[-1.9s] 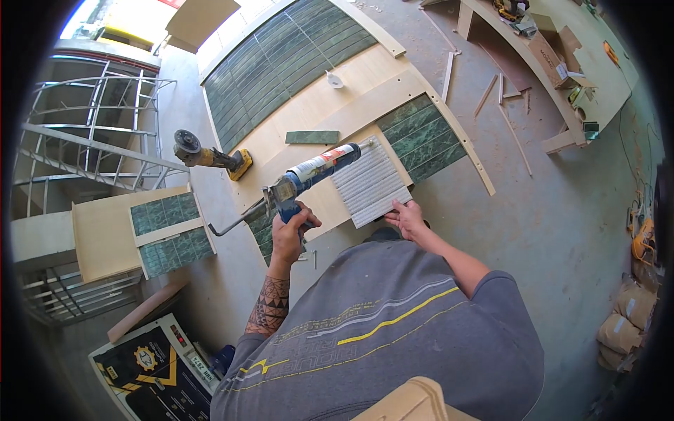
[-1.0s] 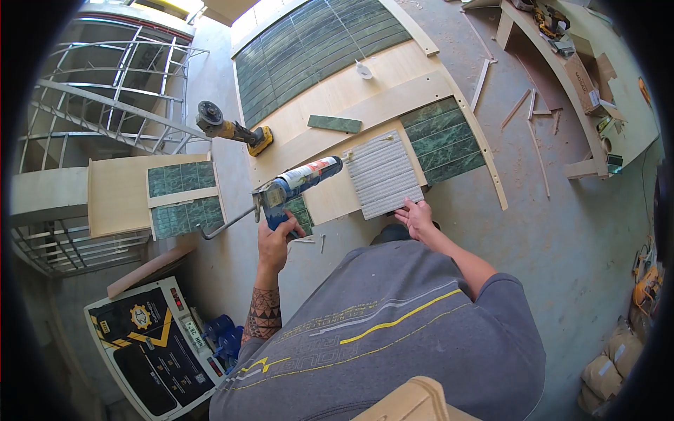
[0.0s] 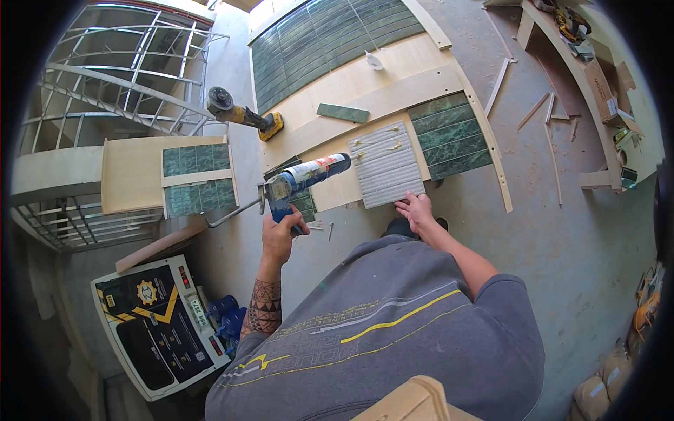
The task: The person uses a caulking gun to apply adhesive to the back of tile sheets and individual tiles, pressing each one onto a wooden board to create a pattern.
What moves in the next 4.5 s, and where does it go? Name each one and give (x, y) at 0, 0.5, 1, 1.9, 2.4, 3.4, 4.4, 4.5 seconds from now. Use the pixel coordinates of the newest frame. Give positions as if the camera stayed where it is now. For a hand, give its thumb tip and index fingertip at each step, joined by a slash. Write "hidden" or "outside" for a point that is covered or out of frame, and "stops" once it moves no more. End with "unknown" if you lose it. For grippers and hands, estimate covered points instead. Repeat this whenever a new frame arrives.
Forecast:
blue caulking gun: (296, 179) (330, 181) (305, 192) (330, 194) (309, 205) (317, 211) (290, 185) (281, 177)
left hand: (297, 215)/(298, 213) (327, 221)/(330, 218) (304, 233)/(305, 230) (323, 238)/(324, 236) (308, 247)/(309, 246) (310, 255)/(310, 256) (269, 220)/(283, 210) (262, 211)/(273, 200)
right hand: (408, 189)/(405, 192) (406, 191)/(403, 192) (406, 191)/(403, 190) (403, 191)/(399, 190) (402, 193)/(399, 188) (403, 205)/(400, 191) (392, 205)/(387, 196) (392, 203)/(388, 196)

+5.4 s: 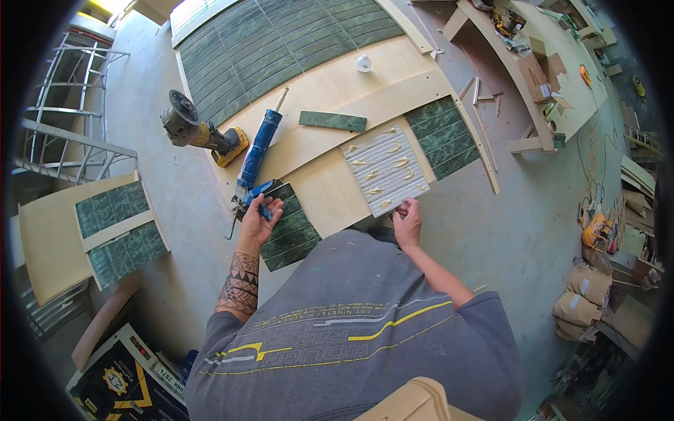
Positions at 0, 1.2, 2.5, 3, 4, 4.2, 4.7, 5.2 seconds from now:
green tile sheet with ribbed grey back: (385, 171) (404, 197) (404, 176) (399, 165) stops
left hand: (259, 195)/(271, 197) (331, 127)/(325, 111) (379, 142)/(369, 142) (381, 128)/(373, 127) (382, 128)/(374, 127) (384, 127)/(375, 127) (381, 125)/(375, 118) (390, 137)/(392, 125)
right hand: (397, 212)/(404, 201) (432, 205)/(435, 200) (435, 199)/(432, 201) (414, 188)/(409, 192) (412, 189)/(407, 195) stops

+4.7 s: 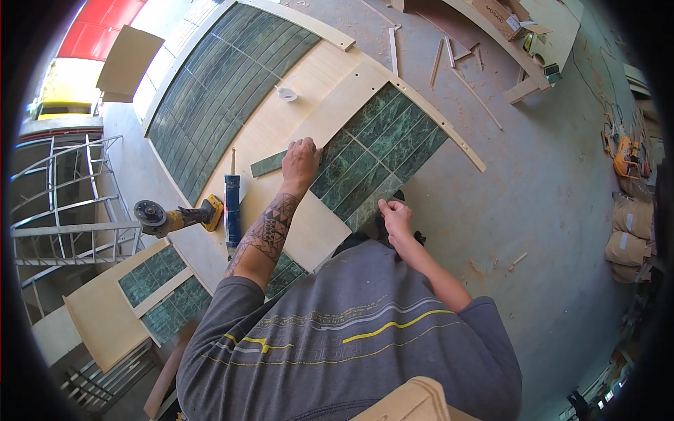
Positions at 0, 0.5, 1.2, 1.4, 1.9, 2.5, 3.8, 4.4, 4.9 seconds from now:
left hand: (319, 152)/(310, 147) (334, 160)/(332, 146) (331, 155)/(339, 142) (331, 154)/(339, 141) (329, 155)/(339, 140) (330, 155)/(339, 140) (308, 180)/(305, 189) stops

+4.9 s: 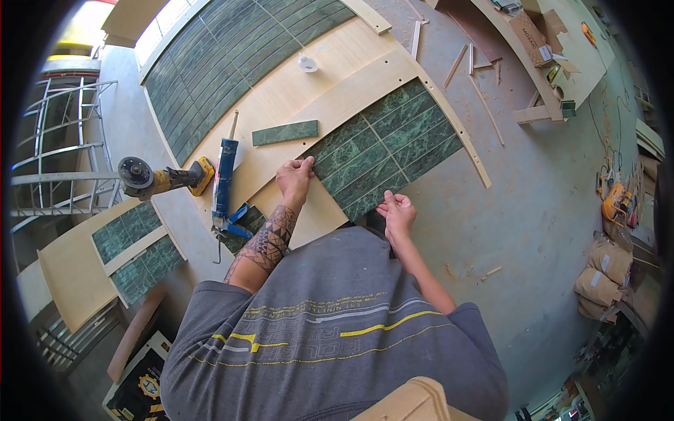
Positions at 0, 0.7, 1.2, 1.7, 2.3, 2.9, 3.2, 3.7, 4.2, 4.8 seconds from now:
green tile sheet with ribbed grey back: (356, 167) (356, 168) (356, 167) (357, 167) (354, 168) (353, 168) (354, 168) (353, 169) (345, 171) (344, 177)
left hand: (312, 158)/(307, 167) (312, 157)/(307, 165) (316, 161)/(307, 168) (321, 171)/(312, 177) (340, 195)/(325, 201) (331, 190)/(323, 198) (333, 188)/(324, 197) (329, 189)/(319, 187) (342, 191)/(334, 164) (216, 220)/(199, 212)
right hand: (388, 190)/(390, 196) (388, 188)/(390, 194) (388, 184)/(393, 191) (390, 183)/(394, 190) (386, 183)/(394, 188) (384, 180)/(389, 187) (384, 182)/(389, 186) (394, 182)/(424, 185) (355, 195)/(356, 173) (279, 240)/(284, 222)

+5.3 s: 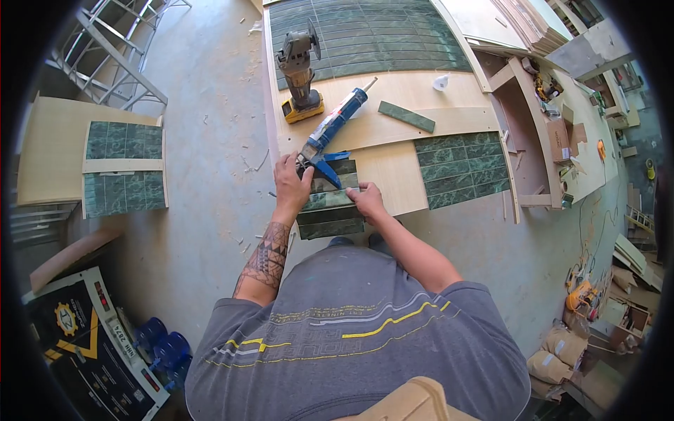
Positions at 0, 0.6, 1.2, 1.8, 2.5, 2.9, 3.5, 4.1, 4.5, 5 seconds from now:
green tile sheet with ribbed grey back: (330, 191) (373, 197) (417, 213) (472, 236) (485, 213) (471, 207) (469, 213) (479, 222) (495, 223) (516, 233)
green tile sheet: (331, 224) (331, 224) (331, 224) (331, 224) (324, 196) (323, 196) (313, 198) (324, 199) stops
left hand: (311, 170)/(296, 151) (322, 172)/(311, 152) (415, 183)/(424, 209) (408, 248)/(419, 229) (310, 202)/(296, 195) (303, 181)/(282, 177) (275, 175)/(270, 175) (340, 206)/(332, 189) (383, 180)/(362, 158) (401, 178)/(395, 154)
right hand: (347, 191)/(358, 189) (397, 195)/(402, 207) (421, 231)/(424, 229) (490, 243)/(488, 246) (514, 221)/(511, 223) (504, 213)/(501, 219) (500, 219)/(496, 222) (505, 230)/(500, 233) (518, 230)/(513, 233) (532, 241)/(528, 244)

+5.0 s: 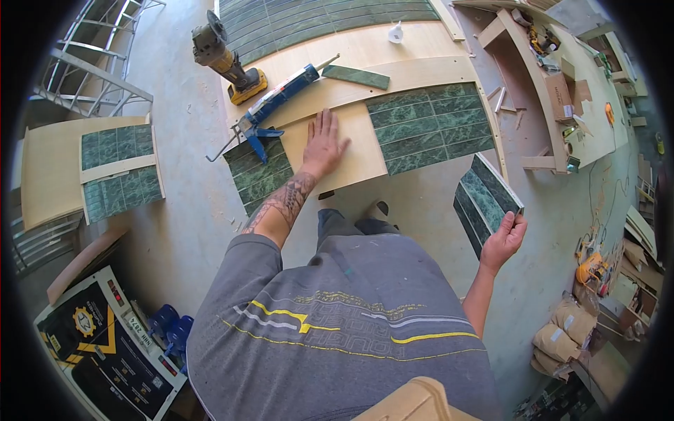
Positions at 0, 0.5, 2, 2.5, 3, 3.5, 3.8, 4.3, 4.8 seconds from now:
blue caulking gun: (269, 104) (269, 104) (269, 104) (269, 104) (273, 102) (265, 97) (262, 109) (264, 127) (279, 130)
green tile sheet with ribbed grey back: (487, 203) (492, 215) (339, 163) (341, 159) (344, 157) (343, 157) stops
left hand: (350, 144)/(340, 118) (352, 139)/(344, 115) (313, 145)/(328, 150) (303, 142)/(294, 141) (269, 141)/(262, 144) (253, 123)/(269, 116) (252, 151)/(268, 133) (248, 174)/(257, 164) (259, 174)/(266, 166)
right hand: (512, 214)/(507, 217) (516, 229)/(511, 232) (360, 186)/(366, 176) (357, 180)/(366, 177) (357, 186)/(358, 189) (360, 189)/(362, 191) (356, 183)/(359, 186) (353, 183)/(354, 184) (353, 181)/(353, 184)

